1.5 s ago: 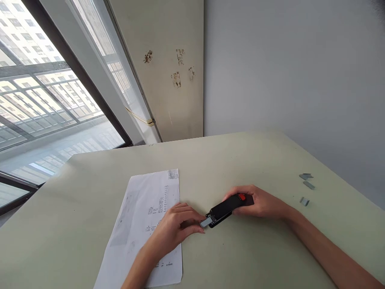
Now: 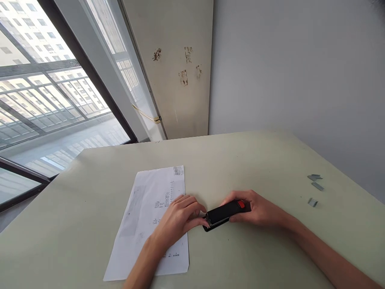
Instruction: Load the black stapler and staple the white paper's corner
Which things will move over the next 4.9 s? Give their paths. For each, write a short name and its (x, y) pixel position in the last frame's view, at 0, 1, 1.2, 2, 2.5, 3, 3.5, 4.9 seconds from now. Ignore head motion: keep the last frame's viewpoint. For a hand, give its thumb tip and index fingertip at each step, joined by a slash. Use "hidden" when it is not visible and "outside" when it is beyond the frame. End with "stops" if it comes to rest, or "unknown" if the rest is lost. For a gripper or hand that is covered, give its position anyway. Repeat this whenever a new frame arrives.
black stapler: (226, 214) (232, 196) (232, 196) (222, 198) (217, 199) stops
white printed paper: (152, 221) (179, 245) (190, 247) (201, 252) (203, 255) (204, 251) stops
left hand: (210, 222)/(204, 216) (180, 188)/(177, 190) (188, 194)/(184, 195) (210, 218)/(209, 197) stops
right hand: (229, 220)/(224, 212) (231, 200)/(228, 194) (231, 201)/(228, 194) (220, 177)/(213, 174) (204, 175)/(204, 182) (205, 178)/(204, 180) stops

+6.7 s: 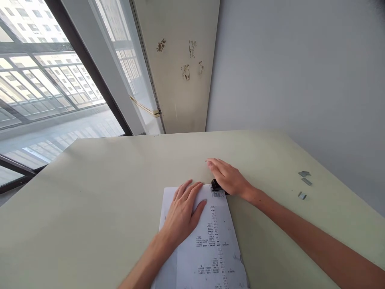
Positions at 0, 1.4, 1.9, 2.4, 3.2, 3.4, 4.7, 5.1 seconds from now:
black stapler: (217, 185) (234, 184) (235, 181) (206, 181) (187, 181) (187, 183) (198, 190) (206, 196)
white printed paper: (200, 238) (222, 239) (277, 240) (273, 230) (253, 181) (253, 176) (265, 189) (266, 191)
left hand: (204, 202)/(205, 185) (226, 201)/(225, 208) (232, 181)/(237, 175) (204, 182)/(206, 176) (185, 182)/(181, 176) (185, 184)/(180, 176) (197, 194)/(195, 186) (206, 203)/(204, 192)

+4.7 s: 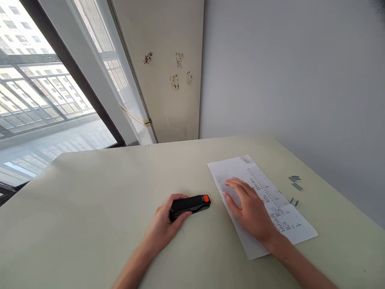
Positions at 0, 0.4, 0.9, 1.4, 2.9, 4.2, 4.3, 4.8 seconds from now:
black stapler: (189, 206) (198, 213) (198, 213) (197, 214) (212, 187) (202, 199) stops
silver staple strip: hidden hidden hidden (171, 219) (180, 217) (203, 228) (216, 205) (271, 173)
left hand: (188, 211)/(187, 201) (198, 221)/(196, 208) (148, 190)/(165, 192) (158, 189)/(171, 194) (173, 197)/(177, 197) (187, 205)/(206, 207) (185, 203)/(204, 206) (185, 205)/(195, 206)
right hand: (226, 194)/(224, 185) (216, 201)/(208, 201) (214, 202)/(207, 204) (206, 218)/(203, 208) (222, 192)/(222, 198) (204, 234)/(203, 221) (215, 210)/(214, 200) (269, 174)/(273, 174)

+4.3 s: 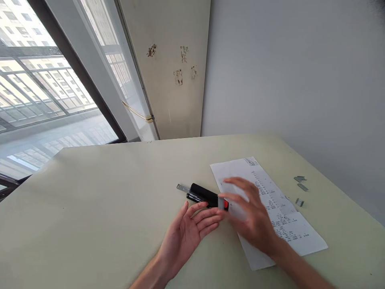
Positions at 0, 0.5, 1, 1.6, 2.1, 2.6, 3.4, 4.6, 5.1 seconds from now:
black stapler: (205, 197) (205, 197) (205, 197) (207, 197) (197, 198) (155, 166) (150, 160) stops
white printed paper: (263, 209) (263, 209) (263, 209) (263, 209) (263, 209) (263, 209) (253, 209) (133, 244) (140, 236)
silver staple strip: (221, 204) (276, 172) (275, 174) stops
silver staple strip: (300, 202) (300, 202) (300, 202) (300, 202) (300, 202) (300, 202) hidden (166, 213) (172, 214)
left hand: (188, 201)/(208, 205) (188, 203)/(199, 204) (186, 201)/(193, 204) (191, 207)/(176, 185) (191, 204)/(183, 185) (150, 171)/(141, 164) (138, 179)/(131, 172) (120, 186)/(119, 183) (133, 181)/(132, 179)
right hand: (220, 209)/(219, 199) (273, 173)/(277, 173) (270, 170)/(269, 169) (227, 214)/(221, 197) (224, 212)/(213, 191) (262, 220)/(254, 203) (274, 228)/(279, 201) (171, 251)/(161, 225) (213, 216)/(208, 222)

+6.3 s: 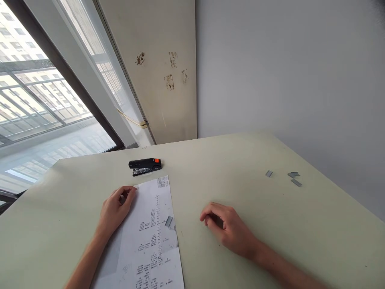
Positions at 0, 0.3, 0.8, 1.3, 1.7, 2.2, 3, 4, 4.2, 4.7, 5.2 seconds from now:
black stapler: (145, 166) (145, 166) (145, 166) (146, 165) (147, 165) (192, 178) (218, 209) (221, 205) stops
silver staple strip: (169, 222) (169, 222) (169, 222) (169, 222) (169, 222) (169, 222) (169, 222) (169, 222) (169, 222) (176, 212) (178, 215)
left hand: (135, 191)/(135, 192) (136, 190)/(135, 192) (135, 188)/(135, 191) (144, 166)/(138, 156) (147, 166)/(142, 162) (192, 182)/(186, 175) (204, 222)/(202, 208) (183, 214)/(185, 208) (176, 221)/(168, 211) (172, 212)/(174, 214) (174, 211)/(177, 210)
right hand: (208, 219)/(203, 225) (209, 220)/(203, 226) (208, 221)/(203, 227) (207, 221)/(202, 227) (208, 221)/(203, 227) (225, 191)/(220, 190) (232, 186)/(225, 190) (222, 207)/(219, 200) stops

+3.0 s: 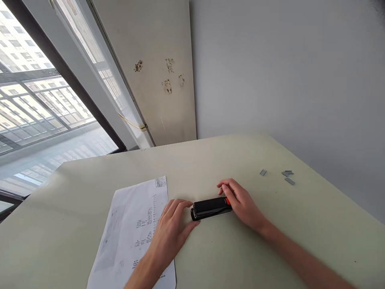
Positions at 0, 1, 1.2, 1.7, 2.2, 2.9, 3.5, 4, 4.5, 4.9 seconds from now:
silver staple strip: (164, 219) (164, 219) (164, 219) (170, 211) (172, 213) (173, 216) (182, 219) (194, 225) (199, 223) (192, 216)
left hand: (197, 219)/(195, 206) (176, 212)/(179, 207) (170, 218)/(164, 210) (166, 210)/(168, 213) (168, 210)/(172, 208) (169, 217)/(169, 220) (180, 219)/(178, 225) (193, 223)/(191, 229) (197, 226)/(198, 223) (189, 220)/(192, 215)
right hand: (224, 185)/(218, 189) (214, 205)/(212, 199) (214, 205)/(213, 199) (214, 206)/(213, 200) (214, 206)/(214, 200) (214, 205)/(214, 200) (214, 205)/(213, 199) (205, 224)/(198, 218) (205, 222)/(201, 220) (208, 220)/(200, 214)

